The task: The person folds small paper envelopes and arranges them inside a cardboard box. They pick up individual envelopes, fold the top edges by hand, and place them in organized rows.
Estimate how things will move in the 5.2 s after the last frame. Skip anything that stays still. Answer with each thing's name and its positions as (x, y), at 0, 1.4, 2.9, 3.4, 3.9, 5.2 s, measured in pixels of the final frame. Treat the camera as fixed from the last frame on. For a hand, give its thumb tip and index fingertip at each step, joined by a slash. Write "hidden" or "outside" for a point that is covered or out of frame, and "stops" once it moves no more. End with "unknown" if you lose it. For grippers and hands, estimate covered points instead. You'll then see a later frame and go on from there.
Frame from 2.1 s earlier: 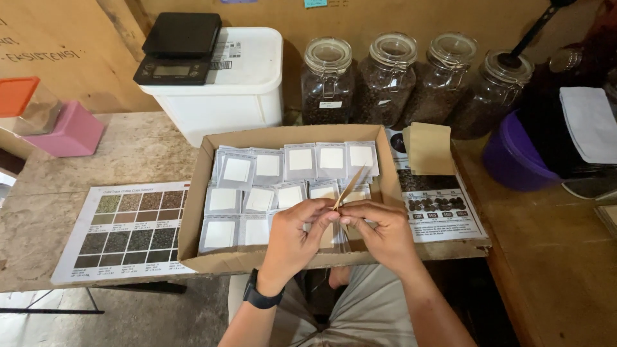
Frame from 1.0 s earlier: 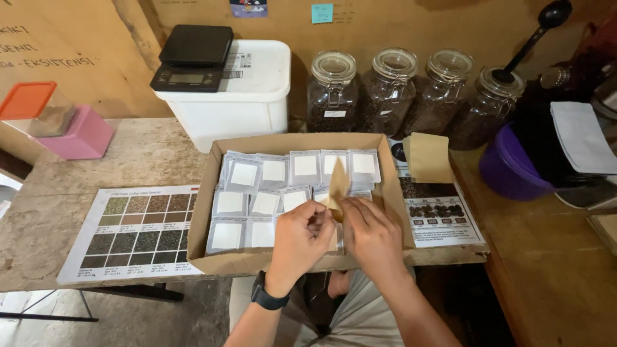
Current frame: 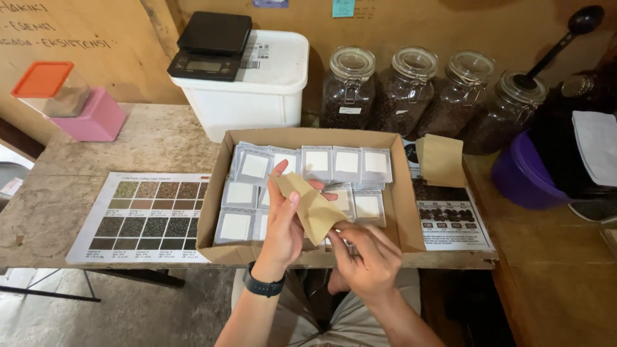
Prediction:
brown paper envelope: (310, 206) (295, 215) (297, 217) (258, 195) (241, 188) (253, 189)
white drip coffee sachet: (368, 207) (368, 207) (368, 207) (368, 207) (364, 197) (293, 201)
left hand: (295, 192)/(291, 165) (277, 204)/(277, 171) (287, 219)/(280, 176) (237, 189)/(239, 168) (200, 187)/(224, 180) (223, 187)/(228, 174)
right hand: (330, 230)/(338, 234) (318, 251)/(316, 241) (304, 253)/(313, 243) (321, 230)/(311, 218) (339, 240)/(336, 216) (309, 206)/(295, 203)

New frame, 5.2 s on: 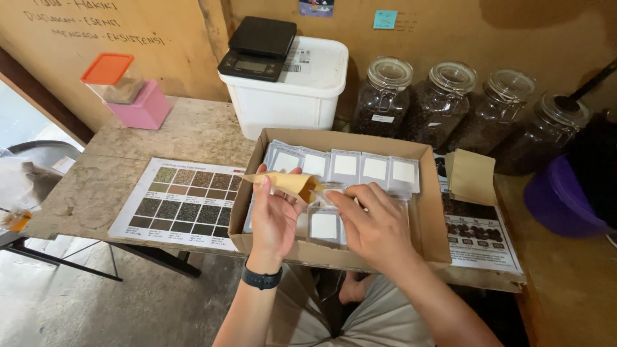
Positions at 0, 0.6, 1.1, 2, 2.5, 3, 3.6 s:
brown paper envelope: (286, 184) (283, 183) (282, 183) (287, 185) (297, 190) (323, 195) (346, 194)
white drip coffee sachet: (328, 197) (322, 194) (318, 201) (314, 202) hidden hidden hidden
left hand: (261, 179)/(264, 168) (269, 182)/(260, 163) (265, 183)/(263, 164) (265, 183)/(272, 163) (276, 184)/(284, 161) (295, 194)/(309, 175) (341, 222)/(337, 212)
right hand: (344, 203)/(330, 199) (346, 202)/(321, 195) (319, 209)/(315, 203) (318, 206)/(318, 199) (310, 213)/(316, 205) (352, 206)/(339, 205) (356, 208)/(379, 182)

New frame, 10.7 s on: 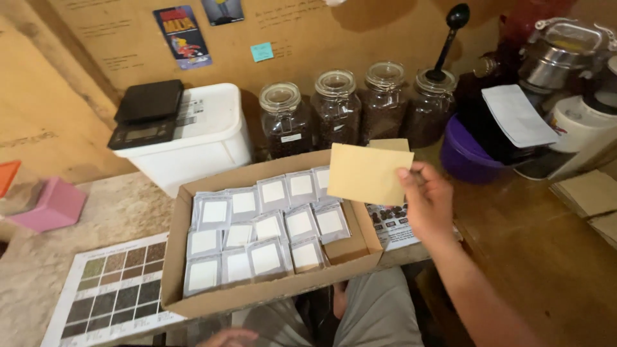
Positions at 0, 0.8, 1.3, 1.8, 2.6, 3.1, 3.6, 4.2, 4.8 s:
brown paper envelope: (369, 174) (258, 224) (255, 231) (248, 236) (247, 234) (248, 232) (248, 228) (251, 232) (259, 231)
left hand: outside/(250, 335) (256, 223)/(266, 210) (240, 219)/(264, 213) (227, 224)/(258, 214) (227, 223)/(258, 216) (234, 218)/(264, 215) (241, 220)/(262, 211) (245, 219)/(237, 197) (240, 220)/(247, 203)
right hand: (400, 173)/(398, 171) (281, 245)/(277, 240) (283, 244)/(275, 251) (280, 253)/(282, 259) (269, 267)/(268, 261) (274, 262)/(273, 255) (271, 255)/(265, 243) (277, 255)/(261, 234) (288, 246)/(269, 225)

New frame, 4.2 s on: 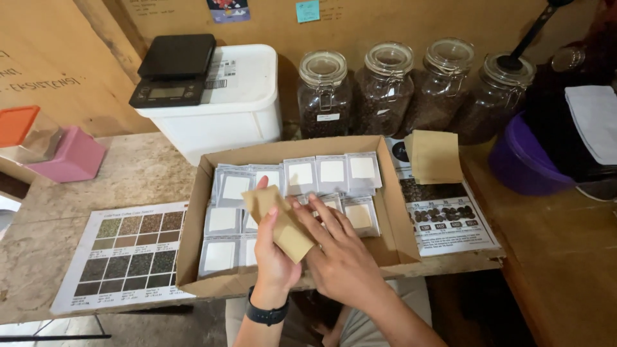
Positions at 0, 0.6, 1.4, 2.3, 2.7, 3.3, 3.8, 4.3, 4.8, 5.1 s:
brown paper envelope: (280, 223) (289, 222) (283, 220) (235, 221) (234, 222) (236, 221) (238, 219) (236, 220) (239, 217) (245, 217)
white drip coffee sachet: (361, 216) (361, 216) (361, 216) (356, 207) (357, 207) (341, 218) (289, 232) (276, 230) (277, 237) (272, 234)
left hand: (275, 208)/(267, 180) (270, 208)/(278, 188) (251, 204)/(266, 189) (192, 211)/(215, 199) (194, 211)/(216, 200) (193, 210)/(216, 198) (197, 210)/(218, 199) (195, 213)/(213, 200) (198, 211)/(219, 198) (201, 207)/(227, 194)
right hand: (306, 251)/(290, 226) (320, 243)/(301, 217) (316, 244)/(306, 248) (337, 263)/(332, 228) (341, 268)/(333, 236) (340, 225)/(332, 210) (286, 243)/(278, 239) (272, 246)/(266, 246) (262, 245)/(260, 235) (270, 237)/(266, 235)

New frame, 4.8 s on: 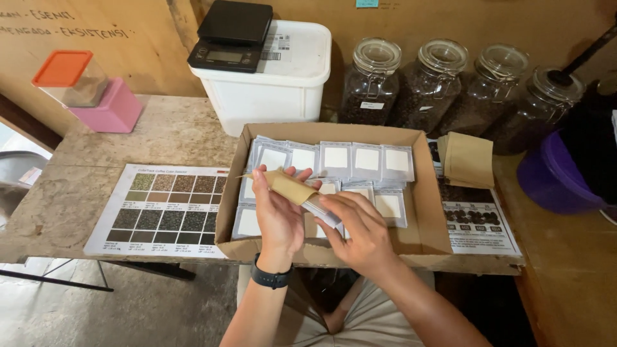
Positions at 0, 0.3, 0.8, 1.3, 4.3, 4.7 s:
brown paper envelope: (286, 186) (292, 187) (285, 189) (293, 193) outside outside
white drip coffee sachet: (321, 210) (316, 207) (303, 207) hidden hidden hidden
left hand: (252, 174)/(267, 166) (257, 170)/(275, 163) (251, 172)/(274, 172) (258, 173)/(279, 173) (289, 221)/(298, 215) (348, 229)/(354, 212)
right hand: (317, 213)/(319, 202) (326, 206)/(322, 204) (311, 224)/(311, 207) (308, 224)/(303, 204) outside (492, 200)/(482, 176)

